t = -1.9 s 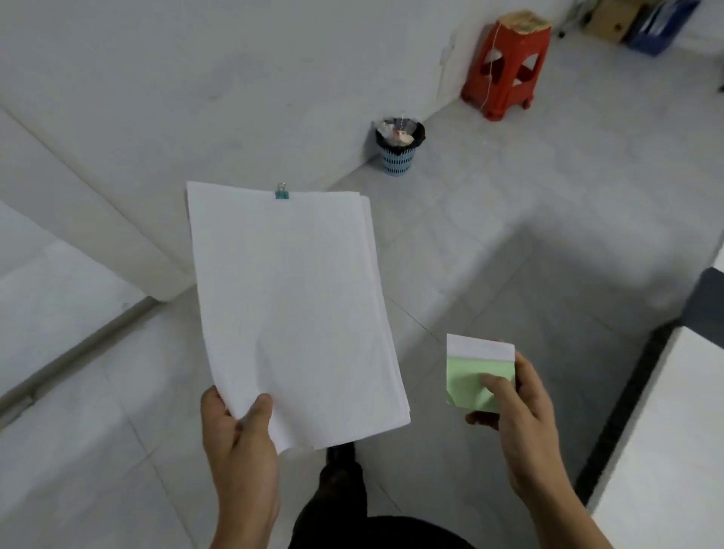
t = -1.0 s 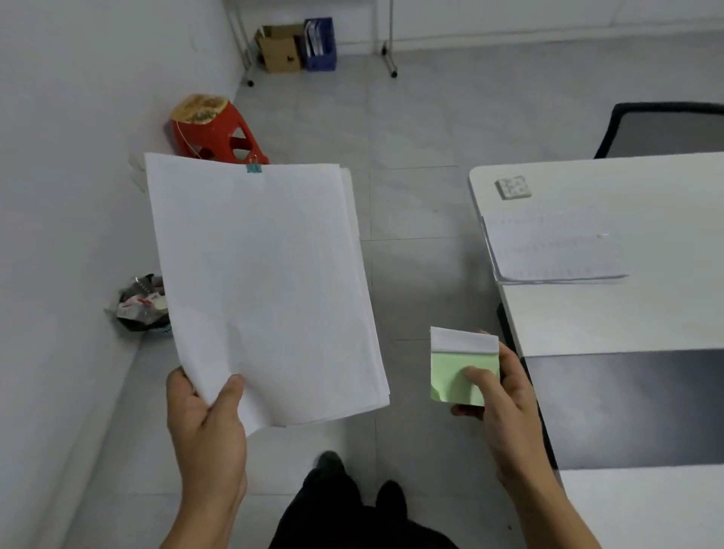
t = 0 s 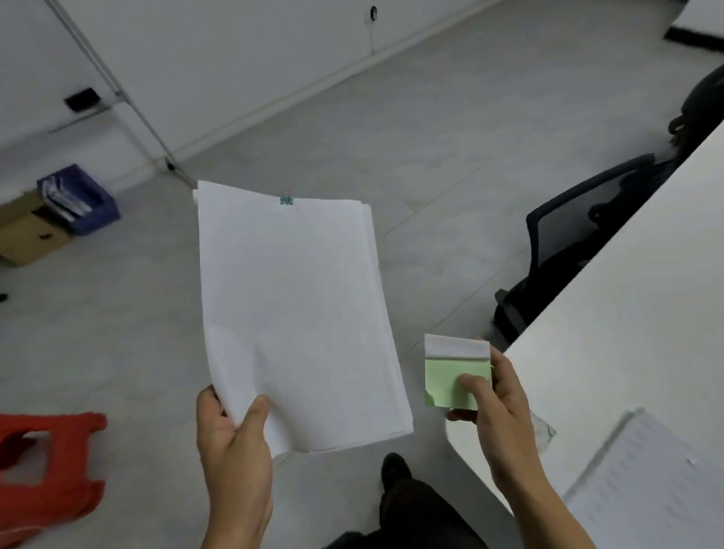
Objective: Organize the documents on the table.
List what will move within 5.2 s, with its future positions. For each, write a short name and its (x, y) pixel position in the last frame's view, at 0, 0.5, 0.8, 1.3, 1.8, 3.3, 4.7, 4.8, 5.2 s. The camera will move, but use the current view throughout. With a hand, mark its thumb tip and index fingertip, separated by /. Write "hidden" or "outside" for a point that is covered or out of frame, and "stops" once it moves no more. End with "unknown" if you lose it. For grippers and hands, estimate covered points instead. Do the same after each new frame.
blank paper stack with teal clip: (300, 320) (409, 243) (439, 271) (458, 298) (640, 468) outside stops
green sticky note pad: (457, 371) (500, 348) (529, 421) (530, 421) hidden (586, 506) hidden hidden hidden
left hand: (261, 392)/(245, 373) (356, 262)/(357, 241) (386, 281)/(390, 262) (406, 306)/(413, 287) (556, 439)/(574, 421) outside unknown
right hand: (469, 379)/(468, 343) (508, 377)/(534, 365) (522, 419)/(564, 440) (497, 407)/(570, 449) outside outside unknown

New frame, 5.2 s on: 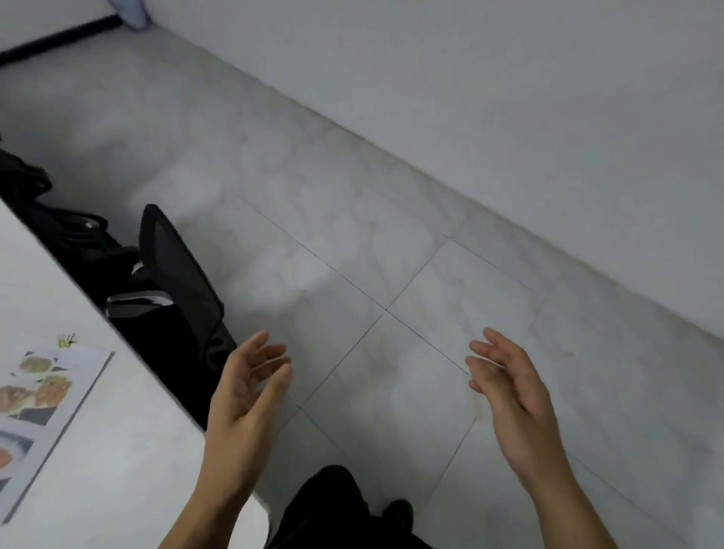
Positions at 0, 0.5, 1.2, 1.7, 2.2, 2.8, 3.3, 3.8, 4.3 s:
food photo menu with yellow clip: (32, 417) (32, 417) (32, 417) (32, 417) (32, 417) (32, 417) (45, 391) (71, 366) (20, 336)
left hand: (285, 374)/(272, 335) (256, 146)/(243, 135) (108, 89)/(84, 84) outside outside outside (49, 307)/(54, 340) (54, 304)/(114, 312) (36, 263)/(35, 275)
right hand: (475, 363)/(482, 333) (365, 128)/(365, 113) (165, 43)/(154, 36) (14, 103)/outside outside outside (3, 233)/outside outside outside

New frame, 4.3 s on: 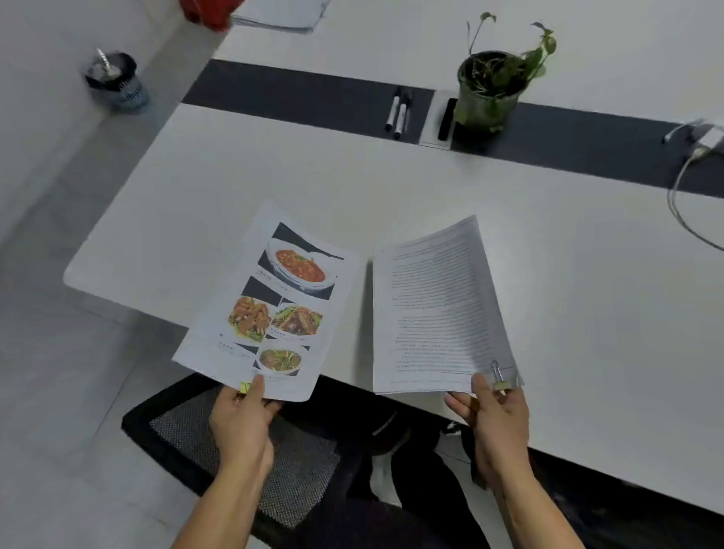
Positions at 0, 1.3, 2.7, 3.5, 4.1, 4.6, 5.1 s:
text document with binder clip: (439, 315) outside outside outside outside (279, 5) outside
food photo menu with yellow clip: (277, 306) outside outside outside outside outside outside
left hand: (259, 376)/(252, 362) outside outside outside outside outside outside
right hand: (477, 374)/(482, 358) outside (20, 2)/(38, 2) outside outside outside outside

